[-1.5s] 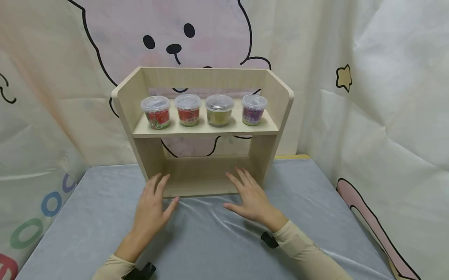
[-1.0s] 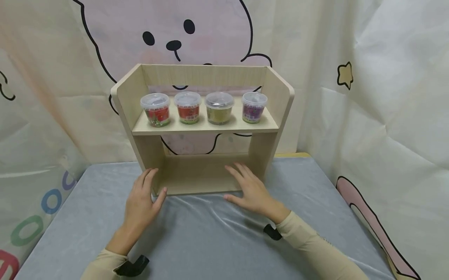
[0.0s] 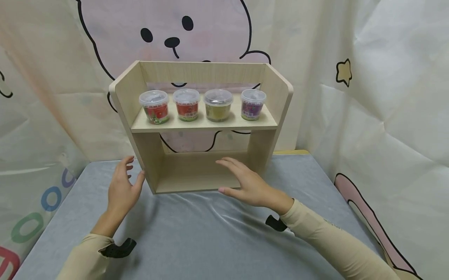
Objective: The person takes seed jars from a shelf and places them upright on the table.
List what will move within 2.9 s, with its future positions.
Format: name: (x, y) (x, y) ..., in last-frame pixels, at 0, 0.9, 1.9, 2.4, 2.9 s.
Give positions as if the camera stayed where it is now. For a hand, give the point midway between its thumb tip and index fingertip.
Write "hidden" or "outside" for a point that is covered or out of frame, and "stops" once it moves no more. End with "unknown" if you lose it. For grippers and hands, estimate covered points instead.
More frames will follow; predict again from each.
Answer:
left hand: (138, 164) (143, 156) stops
right hand: (221, 176) (206, 160) (175, 120) (163, 107) (159, 101)

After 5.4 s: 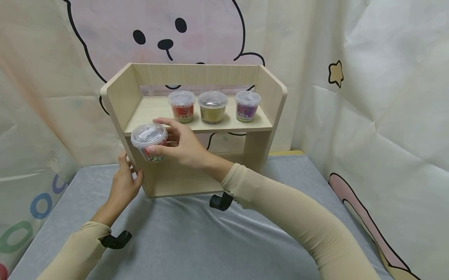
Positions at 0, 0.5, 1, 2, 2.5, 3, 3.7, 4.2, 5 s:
clear seed jar with red and green label: (150, 142) (159, 158) (163, 170) (165, 192) (163, 201) (160, 210) (159, 215) stops
right hand: (154, 134) (162, 151) (166, 166) (169, 190) (167, 199) (164, 208) (162, 214) (162, 216) (165, 204)

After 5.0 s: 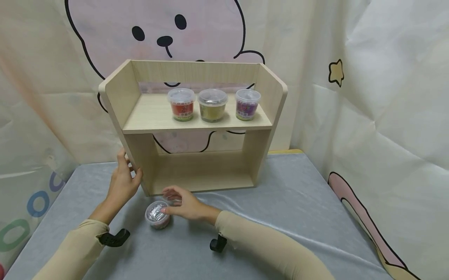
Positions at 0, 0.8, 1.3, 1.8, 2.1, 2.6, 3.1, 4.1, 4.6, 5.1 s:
right hand: (164, 202) (168, 185) (169, 170) (174, 150) (180, 135) (189, 118) (188, 110) (183, 93) (183, 92) (178, 94)

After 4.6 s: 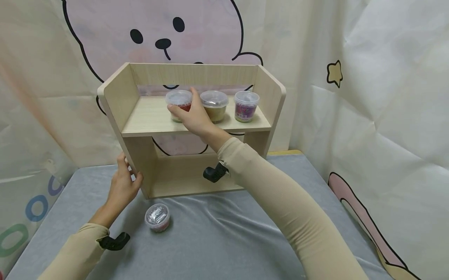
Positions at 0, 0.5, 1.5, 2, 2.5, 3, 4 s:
clear seed jar with orange-red label: (179, 106) (176, 107) (171, 110) (170, 115) (174, 121) (177, 133) (185, 164)
right hand: (182, 94) (177, 96) (172, 101) (171, 107) (176, 112) (181, 126) (189, 161)

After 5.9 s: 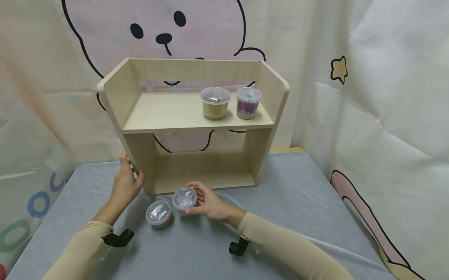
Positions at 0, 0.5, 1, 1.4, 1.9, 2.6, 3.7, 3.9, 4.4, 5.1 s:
clear seed jar with orange-red label: (185, 201) (184, 210) stops
right hand: (188, 199) (187, 209) (187, 211) (188, 211) (187, 211) (193, 194) (209, 163) (213, 159) (220, 144) (234, 117)

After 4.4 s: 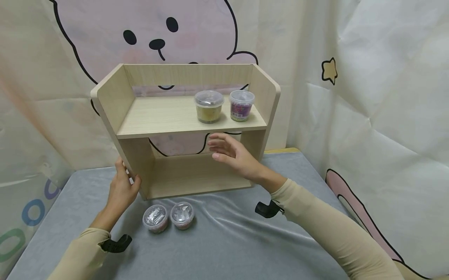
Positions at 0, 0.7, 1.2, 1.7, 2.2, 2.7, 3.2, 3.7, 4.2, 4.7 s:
clear seed jar with yellow contents: (209, 107) (209, 107) (209, 107) (209, 107) (209, 106) (208, 106) (208, 107) (205, 108) (204, 111) (205, 115)
right hand: (214, 146) (227, 119) (226, 105) (219, 97) (214, 97) (213, 94) (212, 97) (208, 99) (207, 102) (210, 106)

